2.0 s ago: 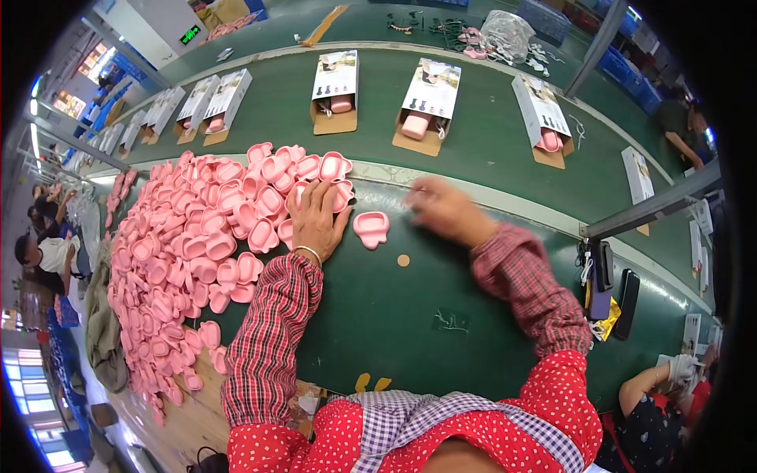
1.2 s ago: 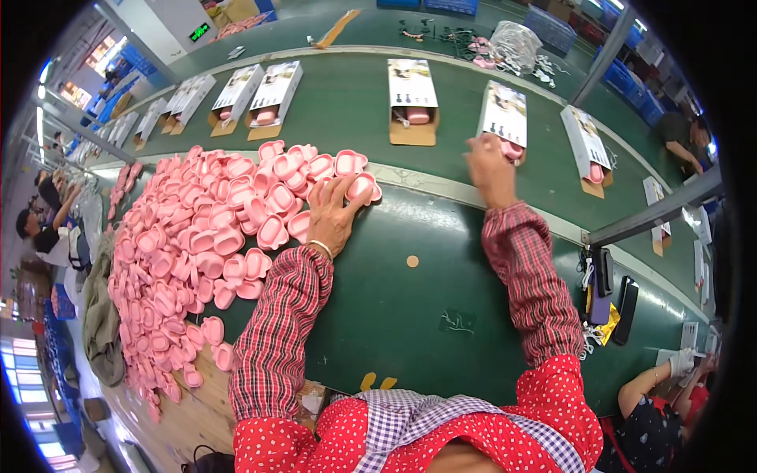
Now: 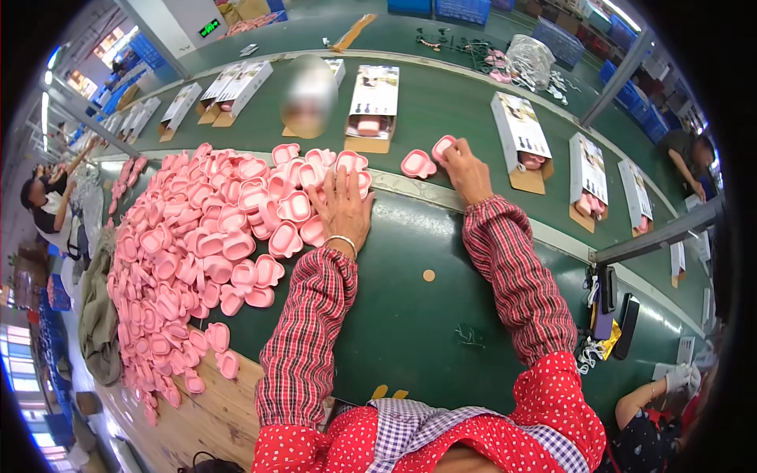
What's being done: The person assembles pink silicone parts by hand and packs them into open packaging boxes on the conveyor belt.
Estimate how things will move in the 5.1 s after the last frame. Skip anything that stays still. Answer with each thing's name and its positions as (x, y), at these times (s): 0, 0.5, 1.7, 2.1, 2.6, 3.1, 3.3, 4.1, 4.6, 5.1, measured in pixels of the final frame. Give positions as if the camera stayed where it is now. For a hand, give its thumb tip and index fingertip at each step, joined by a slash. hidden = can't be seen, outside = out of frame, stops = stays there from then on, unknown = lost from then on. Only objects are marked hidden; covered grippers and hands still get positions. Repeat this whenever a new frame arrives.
pink silicone part: (445, 148) (560, 175) (560, 175) (560, 175) (560, 175) (560, 175) (560, 175) hidden hidden hidden
pink silicone part: (350, 163) (350, 163) (350, 163) (343, 177) (356, 150) (337, 108) (358, 104) (380, 85) stops
pink silicone part: hidden hidden hidden hidden (282, 153) (282, 153) (282, 153) (372, 109) (380, 104) (393, 97)
pink silicone part: hidden hidden hidden hidden (295, 186) (295, 186) (295, 186) (295, 186) (295, 186) (301, 132)
left hand: (371, 196)/(354, 170) (366, 195)/(347, 171) (369, 197)/(361, 174) (381, 214)/(368, 184) (284, 294)/(230, 258) (322, 230)/(303, 192) (320, 225)/(302, 191) (312, 210)/(296, 185) (311, 206)/(295, 182) (303, 207)/(283, 178)
right hand: (440, 159)/(445, 157) (424, 128)/(427, 125) (404, 158)/(402, 148) (397, 173)/(398, 169) (408, 167)/(409, 163) (379, 147)/(384, 144) (397, 124)/(400, 123) (406, 126)/(404, 121) (422, 117)/(424, 111) (339, 163)/(332, 157)

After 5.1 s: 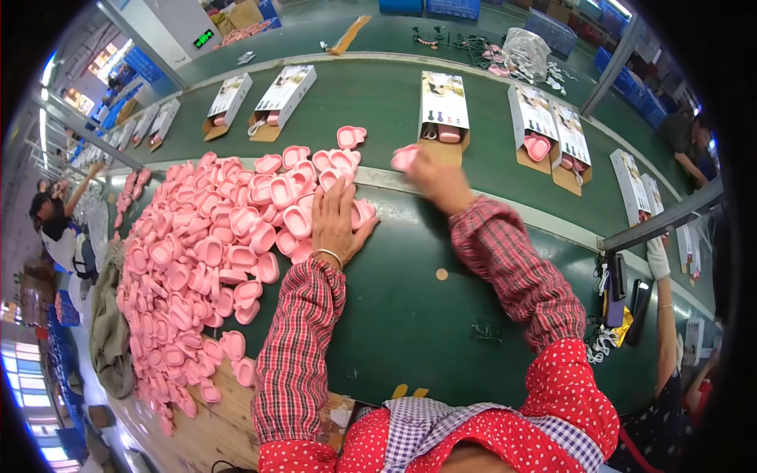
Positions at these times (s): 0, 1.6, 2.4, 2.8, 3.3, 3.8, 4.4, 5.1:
pink silicone part: (406, 157) (514, 153) hidden hidden hidden hidden hidden hidden
left hand: (370, 219)/(349, 187) (341, 209)/(314, 177) (330, 209)/(307, 184) (321, 245)/(297, 220) (160, 389)/(148, 392) (146, 337)/(147, 337) (198, 258)/(190, 255) (287, 190)/(274, 172)
right hand: (413, 173)/(405, 165) (322, 173)/(320, 165) (322, 159)/(317, 144) (334, 187)/(332, 181) (344, 206)/(343, 202) (306, 256)/(301, 237) (278, 299)/(268, 287) (307, 218)/(306, 208)

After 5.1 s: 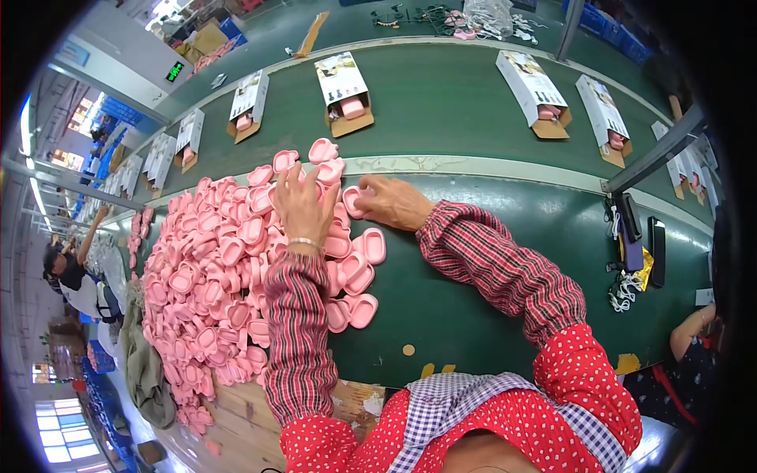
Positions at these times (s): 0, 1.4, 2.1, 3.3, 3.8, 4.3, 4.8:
pink silicone part: (352, 201) (370, 118) (370, 118) hidden hidden hidden hidden
pink silicone part: (330, 170) (311, 153) (279, 158) (210, 170) stops
pink silicone part: hidden hidden (292, 179) (225, 216) (229, 168) (249, 154) (249, 154)
pink silicone part: hidden hidden hidden hidden (217, 202) (219, 200) (231, 170)
left hand: (336, 188)/(316, 168) (303, 190)/(287, 170) (283, 193)/(269, 178) (252, 202)/(244, 188) (252, 197)/(242, 189) (250, 200)/(238, 187) (238, 191)/(219, 185)
right hand: (366, 217)/(363, 206) (345, 149)/(350, 144) (304, 161)/(307, 155) (267, 214)/(254, 202) (276, 161)/(280, 156) (261, 186)/(255, 172) (254, 165)/(259, 158)

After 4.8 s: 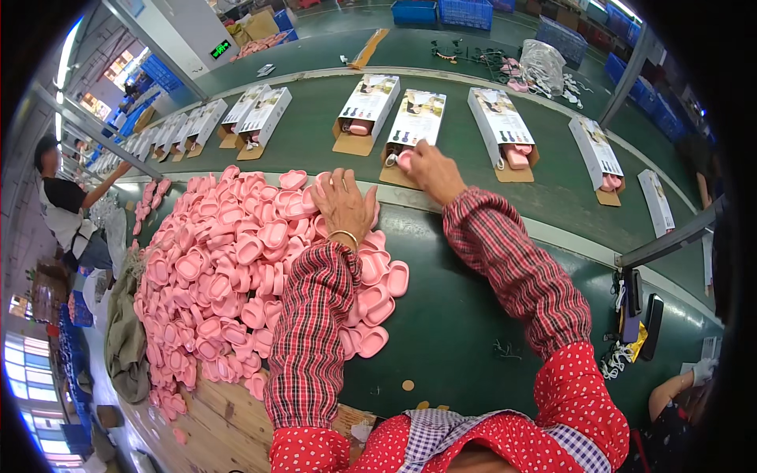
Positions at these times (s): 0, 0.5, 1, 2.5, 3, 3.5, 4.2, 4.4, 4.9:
pink silicone part: (407, 160) (558, 165) (558, 165) (558, 165) (558, 165) hidden hidden hidden hidden
pink silicone part: hidden (371, 176) (407, 173) (536, 149) (536, 149) (536, 149) hidden hidden hidden
pink silicone part: hidden (346, 178) (386, 185) (422, 145) (511, 133) stops
pink silicone part: hidden (281, 185) (281, 185) (281, 185) (372, 159) (425, 125) (484, 116) stops
pink silicone part: hidden hidden hidden (365, 145) (365, 145) (365, 145) (365, 145) (365, 145) (401, 145)
pink silicone part: hidden hidden hidden hidden hidden hidden (419, 136) (424, 125) (513, 119)
left hand: (372, 189)/(351, 172) (355, 191)/(345, 189) (370, 199)/(363, 198) (354, 186)/(334, 182) (340, 183)/(318, 180) (331, 178)/(311, 177) (345, 179)/(336, 178) (331, 171)/(324, 169) (336, 178)/(324, 178)
right hand: (407, 167)/(413, 161) (379, 200)/(370, 182) (390, 192)/(392, 178) (398, 160)/(402, 155) (380, 172)/(367, 161) (410, 136)/(413, 132) (367, 179)/(365, 174) (396, 148)/(394, 147) (390, 165)/(389, 158)

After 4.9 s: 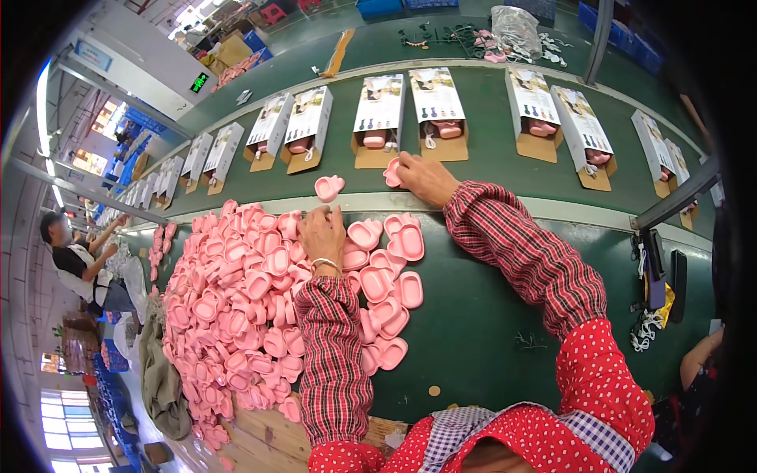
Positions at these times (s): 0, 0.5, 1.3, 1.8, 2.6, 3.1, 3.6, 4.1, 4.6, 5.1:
pink silicone part: (394, 173) (434, 125) (434, 125) (434, 125) (434, 125) hidden hidden hidden hidden hidden
pink silicone part: (329, 187) (329, 187) (394, 151) (421, 118) (487, 119) (573, 108) (573, 108) (573, 108) (573, 108) hidden
pink silicone part: hidden (348, 217) (350, 201) (342, 204) (346, 200) hidden hidden hidden hidden hidden
pink silicone part: hidden hidden (411, 232) (411, 232) (411, 232) (411, 232) (486, 130) (526, 108) stops
pink silicone part: hidden hidden hidden hidden hidden hidden (414, 196) (414, 196) (478, 127) (525, 110)
pink silicone part: hidden hidden hidden hidden hidden (423, 161) (423, 161) (423, 161) (423, 161) (481, 119)
pink silicone part: hidden hidden hidden hidden hidden hidden (416, 239) (465, 202) (476, 194) (476, 194)
left hand: (337, 209)/(326, 209) (324, 202)/(309, 199) (353, 202)/(342, 194) (351, 203)/(341, 195) (358, 203)/(348, 191) (414, 261)/(397, 213) (425, 268)/(411, 232) (453, 222)/(452, 198) (454, 213)/(453, 194) (460, 205)/(460, 185)
right hand: (403, 184)/(400, 175) (411, 145)/(405, 136) (384, 164)/(405, 157) (417, 157)/(413, 134) (481, 134)/(490, 131) (431, 237)/(422, 220) (490, 146)/(492, 141) (481, 138)/(474, 130) (477, 139)/(476, 135) (467, 149)/(468, 141)

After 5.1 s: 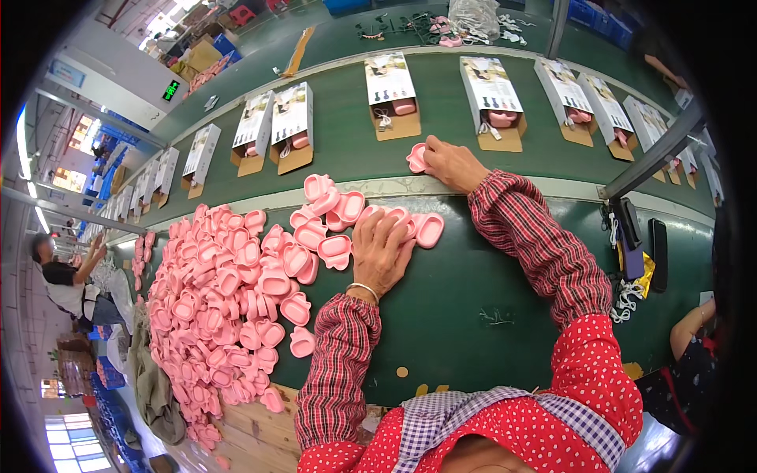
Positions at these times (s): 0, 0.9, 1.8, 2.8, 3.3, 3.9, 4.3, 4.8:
pink silicone part: (419, 157) (476, 98) (476, 98) hidden hidden hidden hidden hidden
pink silicone part: (428, 229) (419, 227) (451, 102) hidden hidden hidden hidden hidden
pink silicone part: (399, 220) (383, 198) (380, 156) (438, 162) (438, 162) (438, 162) hidden hidden
pink silicone part: hidden hidden (399, 198) (359, 248) (347, 273) (321, 171) (333, 174) hidden
left hand: (409, 241)/(407, 224) (395, 219)/(385, 197) (401, 214)/(387, 194) (334, 315)/(318, 309) (246, 384)/(235, 388) (270, 314)/(249, 307) (263, 308)/(259, 302) (288, 298)/(285, 294)
right hand: (428, 169)/(429, 159) (431, 245)/(435, 233) (409, 166)/(402, 159) (387, 250)/(377, 234) (361, 291)/(361, 282) (327, 168)/(334, 161) (314, 247)/(300, 241) (346, 257)/(330, 250)

